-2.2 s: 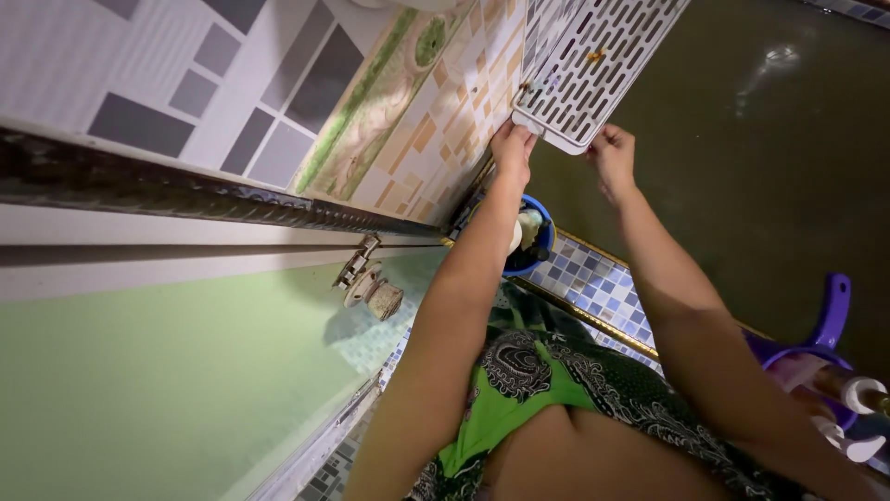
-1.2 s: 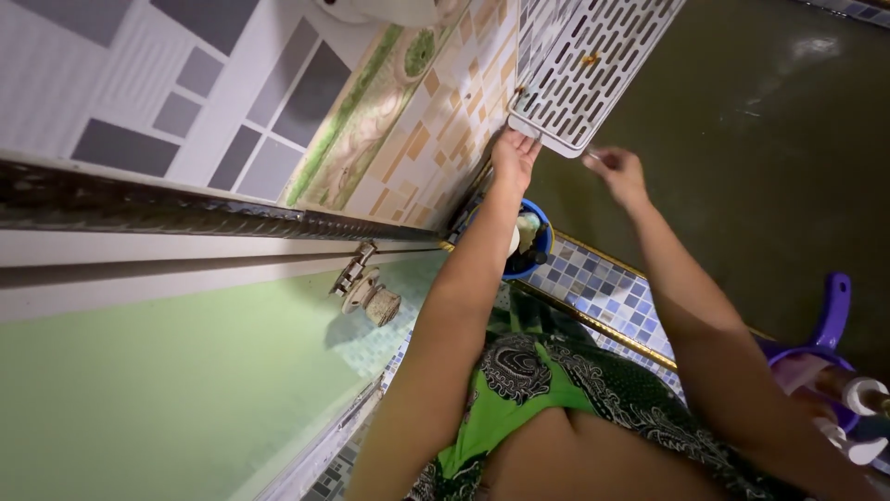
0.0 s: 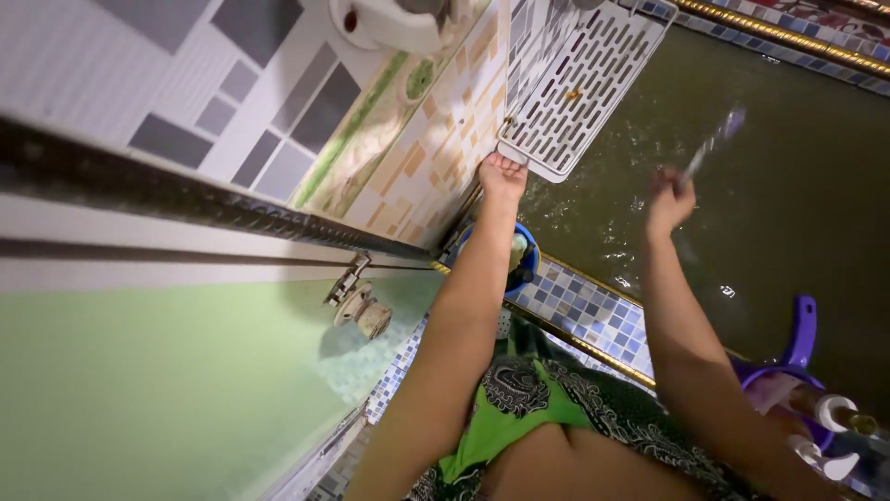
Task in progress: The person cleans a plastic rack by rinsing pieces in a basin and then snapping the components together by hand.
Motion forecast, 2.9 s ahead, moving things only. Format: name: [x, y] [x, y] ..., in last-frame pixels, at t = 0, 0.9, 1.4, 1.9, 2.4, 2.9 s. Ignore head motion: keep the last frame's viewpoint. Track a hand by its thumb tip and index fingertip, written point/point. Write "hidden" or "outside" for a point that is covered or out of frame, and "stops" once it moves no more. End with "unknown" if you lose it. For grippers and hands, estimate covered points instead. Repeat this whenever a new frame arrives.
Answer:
clear and purple toothbrush: [705, 150] [618, 84] [628, 232] [667, 205] [883, 325] [878, 422]
left hand: [492, 149]/[507, 137] [492, 162]/[504, 156] [604, 213]/[613, 222] [629, 211]/[622, 214] [792, 216]/[804, 224] [824, 325]/[809, 310]
right hand: [664, 171]/[665, 164] [582, 131]/[585, 111] [611, 247]/[613, 248] [654, 239]/[660, 236] [864, 335]/[887, 325] [857, 440]/[879, 430]

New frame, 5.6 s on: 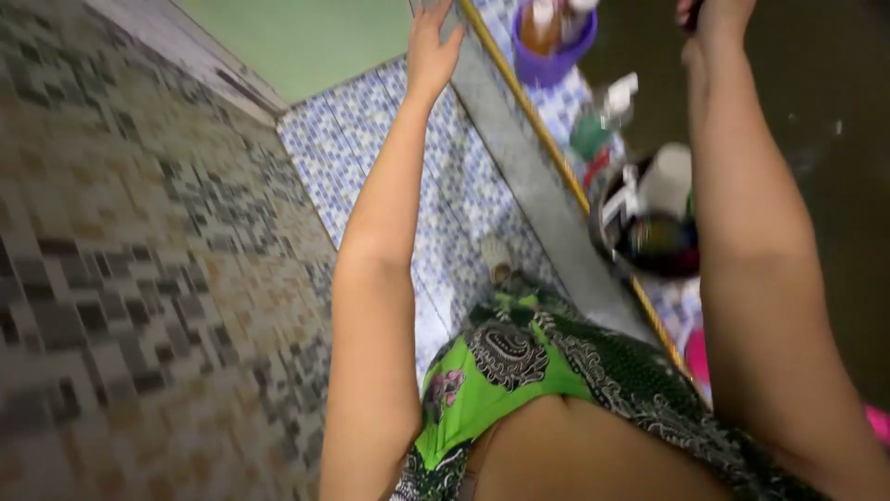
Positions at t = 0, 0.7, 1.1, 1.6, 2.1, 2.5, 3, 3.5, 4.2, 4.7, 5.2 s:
clear and purple toothbrush: [693, 14] outside outside [616, 37] outside outside outside outside outside outside outside
left hand: [459, 29]/[448, 1] outside outside outside outside outside outside outside outside outside outside

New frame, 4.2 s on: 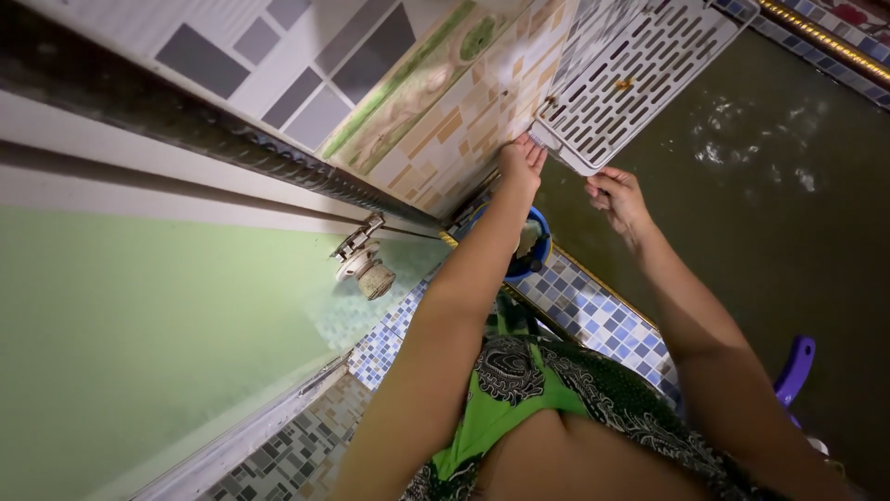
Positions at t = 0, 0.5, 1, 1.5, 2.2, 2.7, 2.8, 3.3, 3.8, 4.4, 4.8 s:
clear and purple toothbrush: [590, 178] [586, 178] [579, 180] [587, 184] [598, 191] [602, 186] [604, 187] [632, 153] [631, 156] [608, 173] [625, 153]
left hand: [513, 132]/[533, 126] [533, 144]/[533, 128] [531, 150]/[527, 131] [548, 163]/[562, 151] [562, 173]/[573, 155] [561, 171]/[572, 145] [564, 173]/[575, 147] [568, 161]/[574, 139] [561, 158]/[563, 138] stops
right hand: [590, 179]/[585, 175] [595, 180]/[593, 175] [587, 184]/[584, 181] [610, 200]/[602, 195] [623, 208]/[614, 205] [625, 201]/[618, 199] [627, 203]/[620, 200] [657, 175]/[650, 172] [651, 173]/[646, 169] [636, 184]/[629, 174] [644, 158]/[640, 154]

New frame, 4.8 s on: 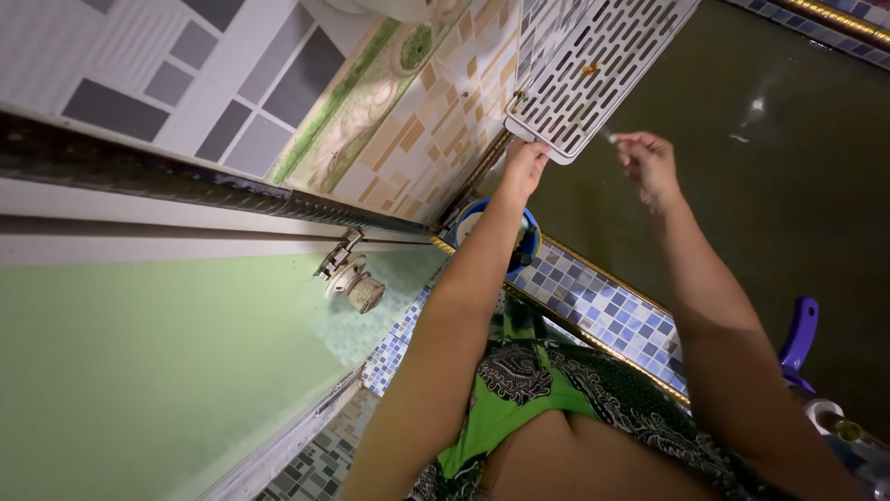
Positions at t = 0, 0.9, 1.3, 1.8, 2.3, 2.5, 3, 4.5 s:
clear and purple toothbrush: [609, 138] [702, 109] [718, 169] [634, 56] [683, 118] [700, 139] [694, 161] [586, 148]
left hand: [546, 147]/[544, 123] [617, 155]/[616, 154] [646, 146]/[636, 154] [593, 124]/[608, 124] [527, 110]/[554, 91] [513, 109]/[539, 91] [498, 120]/[516, 101] [507, 122]/[504, 122]
right hand: [628, 141]/[624, 137] [661, 162]/[650, 142] [691, 184]/[708, 163] [622, 127]/[609, 98] [687, 232]/[698, 218] [659, 179]/[657, 152] [684, 160]/[706, 161] [583, 153]/[576, 153]

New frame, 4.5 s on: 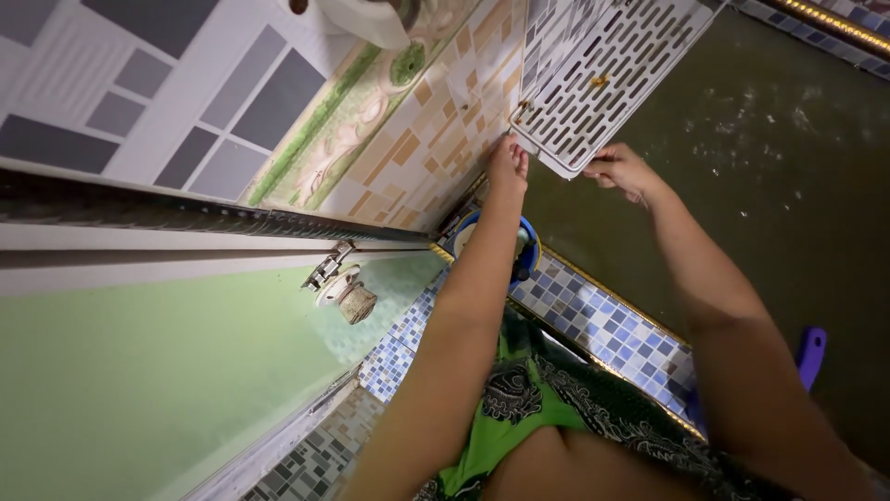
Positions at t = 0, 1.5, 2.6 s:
clear and purple toothbrush: [591, 164] [614, 141] [597, 155]
left hand: [512, 136]/[509, 136] [513, 128]/[519, 126] [512, 124]/[522, 113]
right hand: [588, 169]/[581, 169] [619, 136]/[612, 132] [597, 156]/[592, 152]

